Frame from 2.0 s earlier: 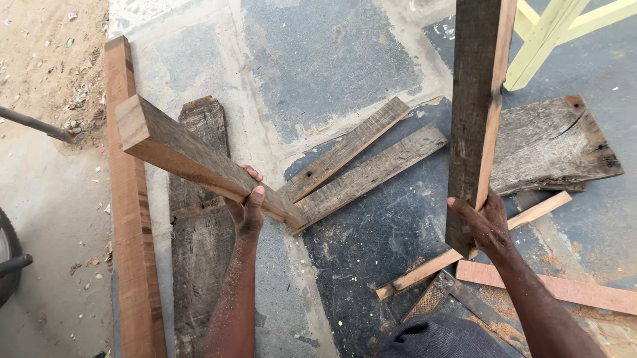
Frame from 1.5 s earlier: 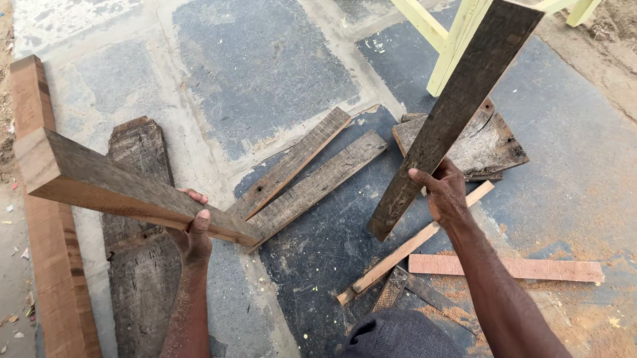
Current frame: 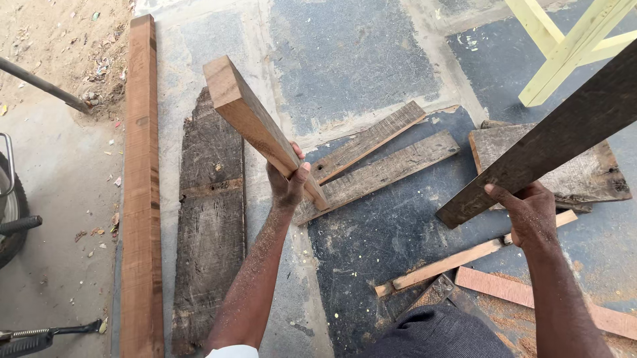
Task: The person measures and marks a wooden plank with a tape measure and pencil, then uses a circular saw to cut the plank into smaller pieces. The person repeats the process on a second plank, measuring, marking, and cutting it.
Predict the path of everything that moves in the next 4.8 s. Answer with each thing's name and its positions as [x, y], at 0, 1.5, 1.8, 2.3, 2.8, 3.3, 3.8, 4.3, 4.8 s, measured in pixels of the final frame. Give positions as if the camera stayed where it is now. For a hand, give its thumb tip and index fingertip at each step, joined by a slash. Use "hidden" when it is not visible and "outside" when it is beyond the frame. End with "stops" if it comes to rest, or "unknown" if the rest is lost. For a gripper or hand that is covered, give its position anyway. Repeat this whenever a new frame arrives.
thick weathered plank with reddish sawn edge: [269, 139] [264, 139] [269, 140] [265, 145] [266, 140] [264, 139] [269, 138] [261, 140] [308, 175]
weathered plank with knotted pale edge: [542, 144] [549, 165] [469, 185] [476, 186] [383, 234] [408, 212] [451, 188] [383, 224] [397, 187]
left hand: [308, 166]/[298, 150] [309, 169]/[296, 151] [309, 168]/[295, 149] [306, 169]/[288, 147] [308, 168]/[296, 151] [309, 170]/[296, 153] [311, 169]/[299, 152] [309, 171]/[297, 151] [313, 175]/[325, 175]
right hand: [490, 189]/[499, 181] [520, 175]/[515, 178] [499, 178]/[489, 183] [483, 185]/[473, 190] [390, 230]/[383, 236] [407, 213]/[407, 215] [438, 198]/[438, 199] [388, 224]/[389, 229] [391, 202]/[399, 189]

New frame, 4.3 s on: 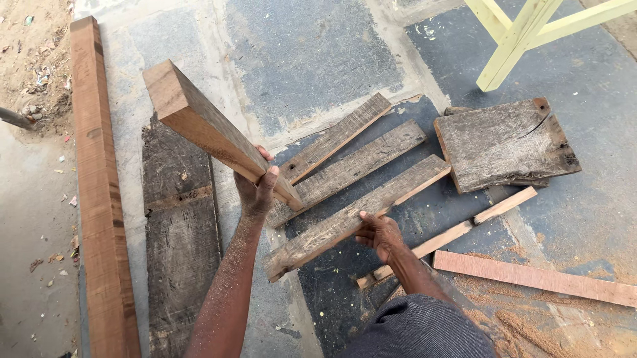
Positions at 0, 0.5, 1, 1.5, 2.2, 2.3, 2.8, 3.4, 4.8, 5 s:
thick weathered plank with reddish sawn edge: [224, 142] [278, 174] [306, 217] [326, 210] [324, 218] [321, 219] [327, 216] [316, 181] [326, 172] [344, 184]
weathered plank with knotted pale edge: [358, 216] [368, 179] [323, 215] [340, 208] [341, 212] [338, 214] [342, 212] [340, 218] [342, 170] [359, 182]
left hand: [277, 170]/[264, 151] [283, 174]/[296, 172] [302, 187]/[313, 194] [330, 192]/[332, 190] [316, 192]/[323, 192] [316, 191]/[324, 192] [326, 195]/[326, 195] [300, 192]/[333, 177] [342, 202]/[337, 199] [352, 209]/[339, 194]
right hand: [363, 216]/[365, 220] [364, 194]/[370, 181] [315, 258]/[336, 225] [332, 249]/[350, 218] [352, 240]/[360, 219] [348, 246]/[361, 222] [346, 247]/[365, 222] [369, 251]/[350, 221] [339, 217]/[358, 198] [337, 246]/[362, 220]

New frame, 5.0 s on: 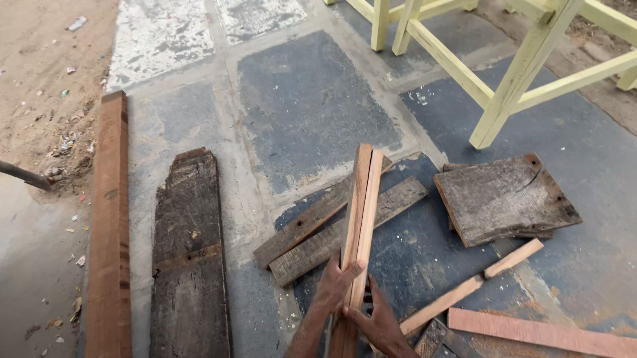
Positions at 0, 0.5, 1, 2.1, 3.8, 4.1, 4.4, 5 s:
thick weathered plank with reddish sawn edge: [351, 239] [348, 272] [352, 273] [352, 273] hidden hidden hidden hidden
weathered plank with knotted pale edge: [366, 237] [289, 336] [289, 336] hidden hidden hidden hidden hidden
narrow weathered plank with a hole: [317, 216] [317, 216] [328, 208] [319, 205] hidden hidden hidden hidden
narrow weathered grey plank: [333, 241] [333, 241] [333, 241] [343, 222] hidden hidden hidden hidden
left hand: [361, 265]/[347, 249] [360, 284]/[344, 253] [301, 240]/[286, 221] [311, 265]/[306, 238] unknown
right hand: [348, 306]/[371, 276] [402, 292]/[411, 273] outside/[569, 336] outside outside outside outside outside

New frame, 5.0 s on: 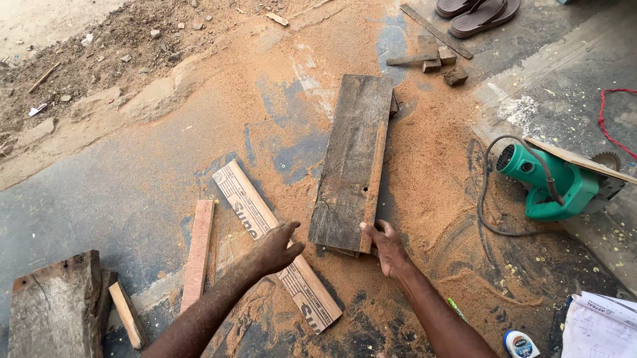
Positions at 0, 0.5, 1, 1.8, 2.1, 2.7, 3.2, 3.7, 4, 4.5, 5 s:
wide weathered board with a hole: [352, 163] [333, 146] [339, 168] [368, 157] [371, 152] [374, 145] [373, 152] [356, 174] [349, 171] [348, 179] [337, 183]
small angular weathered wood fragment: hidden hidden hidden hidden hidden [262, 266] [247, 280] stops
left hand: [301, 245]/[294, 224] [320, 215]/[323, 222] [328, 223]/[328, 237] [360, 247]/[328, 232] [366, 250]/[339, 237] [259, 228]/[261, 231] [290, 215]/[286, 211] [324, 215]/[335, 235] [318, 212]/[327, 235] [317, 215]/[328, 233] [310, 229]/[308, 238]
right hand: [359, 229]/[382, 221] [342, 202]/[354, 192] [374, 248]/[366, 232] [396, 216]/[392, 234] [381, 222]/[400, 224] [398, 218]/[397, 223] [396, 224]/[391, 225] [383, 248]/[385, 249] [391, 238]/[387, 246] [395, 239]/[390, 244] [387, 256]/[381, 274]

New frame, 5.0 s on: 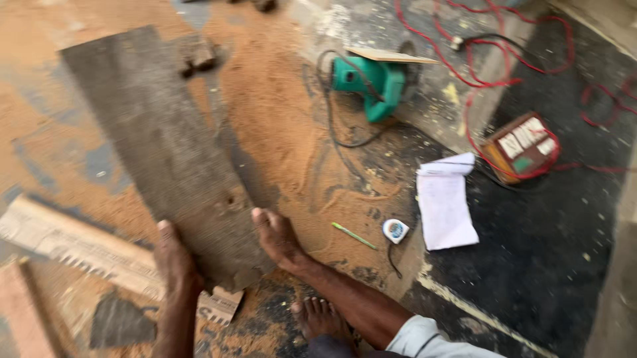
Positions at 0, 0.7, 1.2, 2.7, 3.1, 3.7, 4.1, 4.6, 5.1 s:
wide weathered board with a hole: [169, 159] [193, 163] [229, 147] [202, 129] stops
green pencil: [353, 236] [353, 236] [353, 236] [356, 234] [355, 222] [291, 184] [383, 213] [317, 263] [274, 223]
blue and white tape measure: [395, 231] [395, 231] [395, 231] [395, 231] [395, 231] [395, 231] [380, 238] [299, 261] [237, 244]
left hand: [164, 223]/[174, 230] [174, 221]/[188, 228] [224, 213]/[205, 195] outside unknown
right hand: [257, 210]/[263, 228] [267, 205]/[263, 219] [295, 185]/[297, 203] [363, 250]/[371, 234] [352, 235]/[352, 236] [299, 185]/[302, 178] [381, 223]/[387, 213] [307, 276]/[314, 260] [270, 243]/[272, 239]

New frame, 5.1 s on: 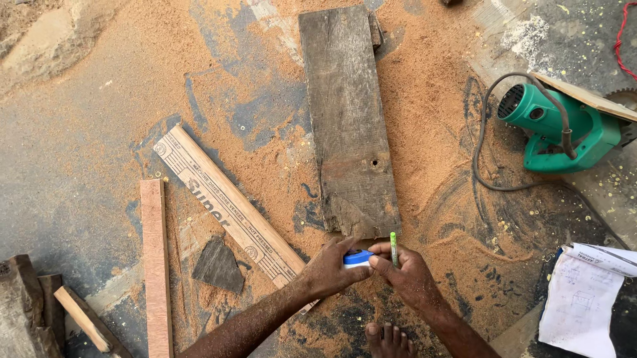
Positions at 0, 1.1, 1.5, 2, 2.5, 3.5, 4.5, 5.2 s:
green pencil: [394, 249] [416, 174] [407, 178] [423, 191] [398, 204] [391, 198] [448, 216] [419, 246]
blue and white tape measure: [358, 260] [311, 200] stops
left hand: [370, 274]/[359, 251] [318, 198]/[315, 196] [319, 196]/[316, 194] stops
right hand: [373, 261]/[372, 255] [393, 186]/[398, 177] [391, 186]/[394, 178] [425, 183]/[412, 193] [385, 203]/[381, 196] [377, 197]/[376, 191] [439, 213]/[437, 213] [413, 244]/[408, 245]

